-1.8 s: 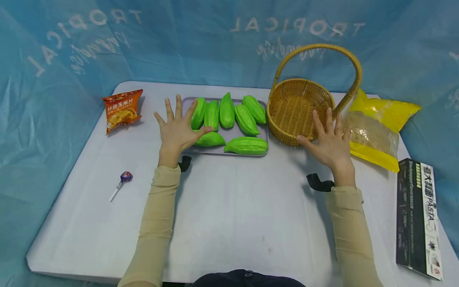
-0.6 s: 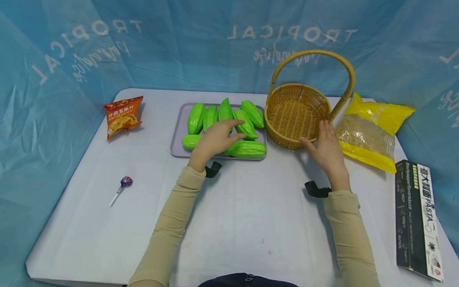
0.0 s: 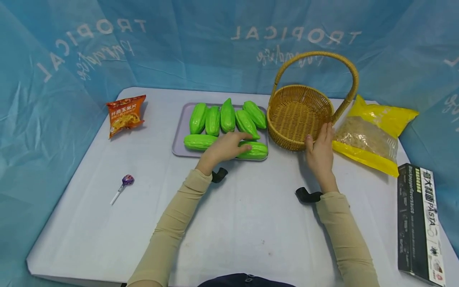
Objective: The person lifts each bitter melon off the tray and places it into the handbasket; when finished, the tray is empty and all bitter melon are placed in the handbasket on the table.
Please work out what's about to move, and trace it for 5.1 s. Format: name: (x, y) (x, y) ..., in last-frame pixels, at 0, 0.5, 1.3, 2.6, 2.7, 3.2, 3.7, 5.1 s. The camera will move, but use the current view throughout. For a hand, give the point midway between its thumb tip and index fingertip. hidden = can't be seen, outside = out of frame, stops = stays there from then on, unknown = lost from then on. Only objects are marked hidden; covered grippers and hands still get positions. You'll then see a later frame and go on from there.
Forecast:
green bitter melon: (248, 151) (248, 150) (254, 147) (302, 110) (306, 107) (304, 104) (305, 102) (300, 104)
left hand: (248, 143) (248, 146) (254, 145) (297, 107) (300, 105) (299, 101) (301, 99) (293, 100)

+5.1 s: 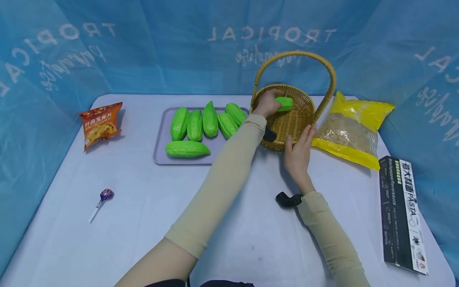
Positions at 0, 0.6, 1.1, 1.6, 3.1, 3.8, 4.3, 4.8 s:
left hand: (274, 99) (281, 93) (292, 95) (281, 98) (208, 120) (187, 138) (188, 146) (189, 149)

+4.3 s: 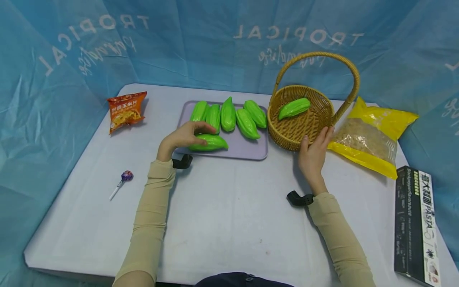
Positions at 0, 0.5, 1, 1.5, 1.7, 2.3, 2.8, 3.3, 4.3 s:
green bitter melon: (208, 143) (208, 144) (211, 139) (228, 134) (241, 133) (277, 129) (296, 116) (301, 106) (306, 111)
left hand: (207, 138) (208, 141) (211, 135) (229, 129) (241, 128) (276, 123) (295, 108) (304, 96) (307, 102)

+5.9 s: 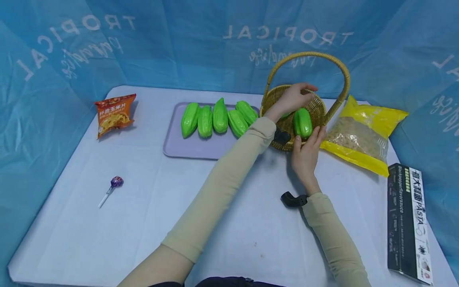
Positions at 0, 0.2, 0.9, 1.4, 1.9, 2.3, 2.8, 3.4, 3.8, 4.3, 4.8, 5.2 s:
green bitter melon: (189, 120) (189, 120) (189, 120) (189, 120) (189, 120) (189, 120) (189, 120) (190, 119) (188, 119) (186, 116) (188, 105) (201, 99)
left hand: (309, 94) (310, 91) (255, 85) (225, 89) (203, 89) (185, 95) (183, 101) (187, 108) (187, 112) (182, 110) (183, 99) (198, 93)

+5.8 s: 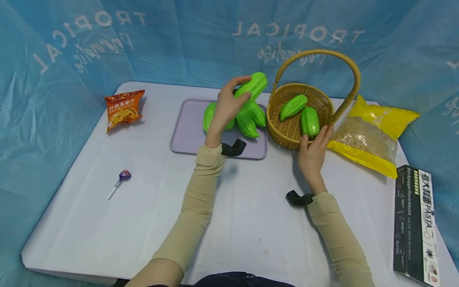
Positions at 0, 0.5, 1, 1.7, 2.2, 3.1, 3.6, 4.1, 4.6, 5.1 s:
green bitter melon: (250, 90) (279, 90) (302, 95) (303, 103) (304, 106) (295, 118) stops
left hand: (246, 86) (274, 85) (300, 90) (306, 97) (307, 98) (295, 106) (296, 100) (295, 95) (248, 88) (210, 93)

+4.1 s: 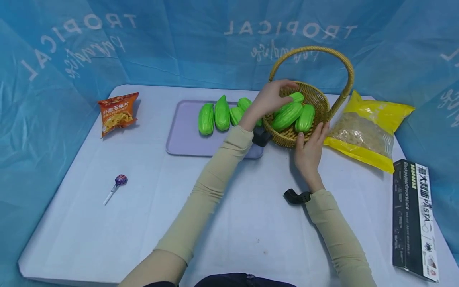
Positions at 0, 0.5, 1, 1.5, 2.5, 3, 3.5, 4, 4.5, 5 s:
green bitter melon: (206, 119) (206, 119) (206, 119) (207, 119) (205, 115) (202, 104) (229, 97) (271, 89) (295, 86) (302, 82)
left hand: (289, 93) (242, 88) (203, 94) (200, 104) (199, 108) (197, 96) (226, 92) (268, 88) (293, 85) (300, 81)

